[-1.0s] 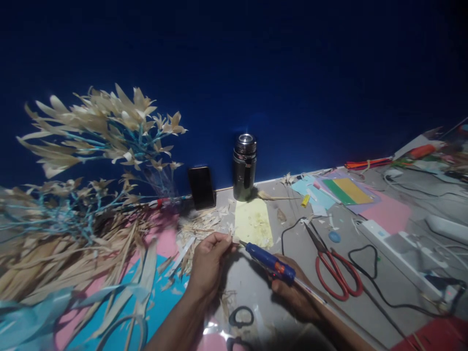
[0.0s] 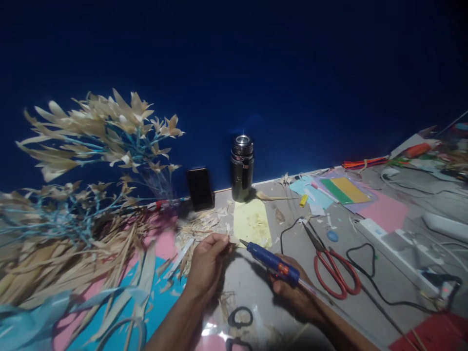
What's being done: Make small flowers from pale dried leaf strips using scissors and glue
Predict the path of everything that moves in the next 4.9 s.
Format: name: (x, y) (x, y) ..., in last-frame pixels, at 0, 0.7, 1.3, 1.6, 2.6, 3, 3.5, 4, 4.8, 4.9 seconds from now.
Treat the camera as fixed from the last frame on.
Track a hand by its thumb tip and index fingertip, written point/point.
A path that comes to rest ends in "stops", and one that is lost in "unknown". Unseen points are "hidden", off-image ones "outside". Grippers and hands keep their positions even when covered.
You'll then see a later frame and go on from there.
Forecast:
blue hot glue gun: (274, 262) (266, 260) (262, 253) stops
small pale dried leaf flower: (232, 242) (228, 235) (257, 272) (257, 277) (254, 277) stops
left hand: (231, 236)/(228, 244) (231, 238)/(225, 247) (258, 268)/(251, 274) (259, 273)/(254, 281) (252, 277)/(248, 278) (250, 276)/(250, 277) (248, 275)/(247, 275) (250, 276)/(247, 276) stops
right hand: (274, 287)/(276, 283) (277, 272)/(274, 267) (263, 275)/(254, 272) (270, 283)/(267, 289) (266, 269)/(262, 268) (269, 274)/(264, 279) (274, 279)/(265, 281) (266, 277)/(261, 279) stops

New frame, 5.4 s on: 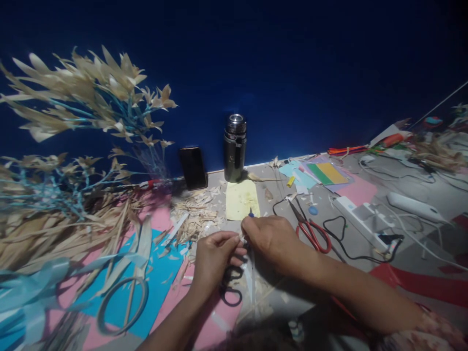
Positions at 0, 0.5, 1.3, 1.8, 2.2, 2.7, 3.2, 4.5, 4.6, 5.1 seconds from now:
left hand: (243, 236)/(241, 238) (243, 237)/(242, 248) (245, 243)/(243, 242) (243, 243)/(243, 242) (242, 242)/(242, 244) (245, 244)/(243, 243) (246, 244)/(245, 246) (255, 251)/(241, 246) (254, 250)/(242, 248) (253, 249)/(240, 242)
right hand: (253, 240)/(248, 237) (247, 239)/(245, 239) (254, 230)/(250, 228) (253, 232)/(249, 232) (252, 235)/(247, 237) (251, 235)/(247, 235) (252, 234)/(247, 226) (250, 248)/(251, 236) (251, 246)/(252, 236) (252, 249)/(251, 239)

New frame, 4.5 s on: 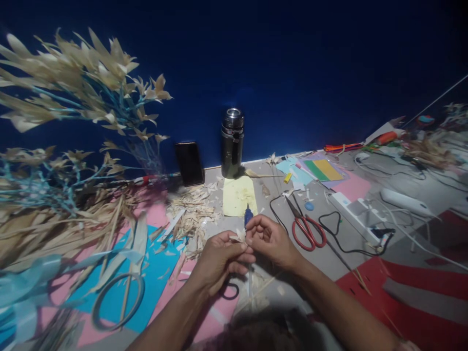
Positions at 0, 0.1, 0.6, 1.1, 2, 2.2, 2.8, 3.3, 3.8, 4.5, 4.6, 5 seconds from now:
small pale dried leaf flower: (241, 237) (242, 237) (241, 239) (245, 238) (247, 241) (246, 241) (248, 243) (247, 248) (245, 244) (241, 241) stops
left hand: (252, 246)/(238, 242) (251, 244)/(239, 243) (250, 244)/(237, 237) (253, 245)/(241, 246) (243, 244)/(239, 245) (245, 247)/(240, 247) (246, 247)/(239, 246) (245, 249)/(239, 248) (247, 247)/(238, 248) (243, 246)/(240, 250) (242, 244)/(239, 248) (238, 242)/(235, 245)
right hand: (247, 242)/(248, 231) (248, 241)/(249, 231) (248, 244)/(248, 235) (249, 238)/(257, 236) (251, 237)/(263, 239) (248, 240)/(261, 239) (247, 238)/(259, 240) (251, 244)/(260, 245) (248, 245)/(257, 247) (250, 234)/(252, 228) (246, 235)/(253, 229) (244, 239)/(251, 236)

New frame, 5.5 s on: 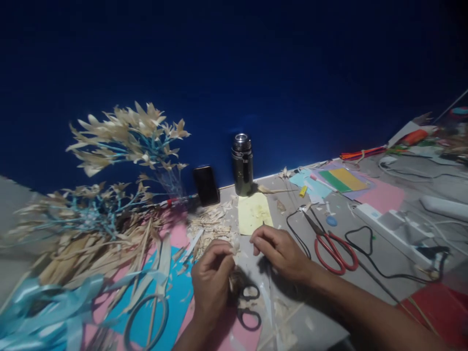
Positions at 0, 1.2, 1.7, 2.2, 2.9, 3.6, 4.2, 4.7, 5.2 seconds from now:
small pale dried leaf flower: (235, 254) (246, 260) (249, 264) (249, 256) (249, 262) (233, 256) (240, 260) (239, 258) (243, 252)
left hand: (234, 254)/(233, 258) (249, 257)/(245, 260) (251, 267)/(247, 268) (258, 263)/(252, 274) (242, 260)/(246, 270) (233, 256)/(237, 263) (235, 256)/(238, 263) (250, 260)/(251, 264) (250, 257)/(247, 251)
right hand: (255, 240)/(255, 251) (246, 251)/(247, 255) (247, 257)/(248, 259) (252, 252)/(251, 254) (251, 254)/(252, 256) (250, 251)/(249, 257) (247, 264)/(242, 254) (246, 268)/(244, 261) (248, 261)/(250, 263)

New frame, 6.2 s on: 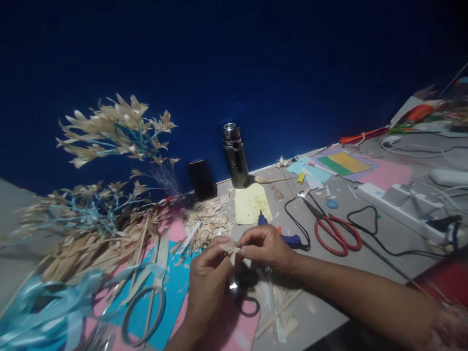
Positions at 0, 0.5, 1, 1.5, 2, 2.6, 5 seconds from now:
small pale dried leaf flower: (232, 249) (233, 260) (236, 261) (237, 263) (235, 261) (222, 255) hidden
left hand: (244, 250)/(242, 257) (230, 257)/(232, 268) (232, 260)/(236, 269) (230, 262)/(232, 270) (231, 264)/(231, 270) (226, 257)/(220, 266) unknown
right hand: (236, 253)/(236, 252) (234, 262)/(232, 260) (236, 256)/(241, 260) (233, 255)/(241, 258) (233, 246)/(239, 256) (234, 250)/(239, 253) (246, 221)/(250, 238)

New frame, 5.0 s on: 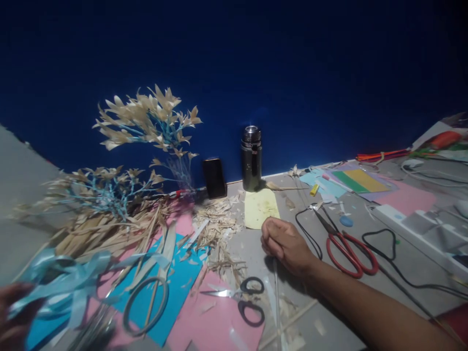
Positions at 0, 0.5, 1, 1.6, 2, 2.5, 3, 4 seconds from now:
small pale dried leaf flower: hidden (250, 321) (140, 255) (195, 252) (195, 257) (184, 251) (223, 241) (228, 249)
small dried leaf petal piece: hidden hidden hidden hidden hidden (227, 221) (233, 253) (237, 255)
right hand: (263, 225)/(264, 243) (246, 319)/(252, 328) (243, 263)/(244, 267) (235, 207)/(232, 209) (228, 211)/(226, 210) (224, 216)/(225, 219) (230, 253)/(238, 253) (239, 249)/(239, 250)

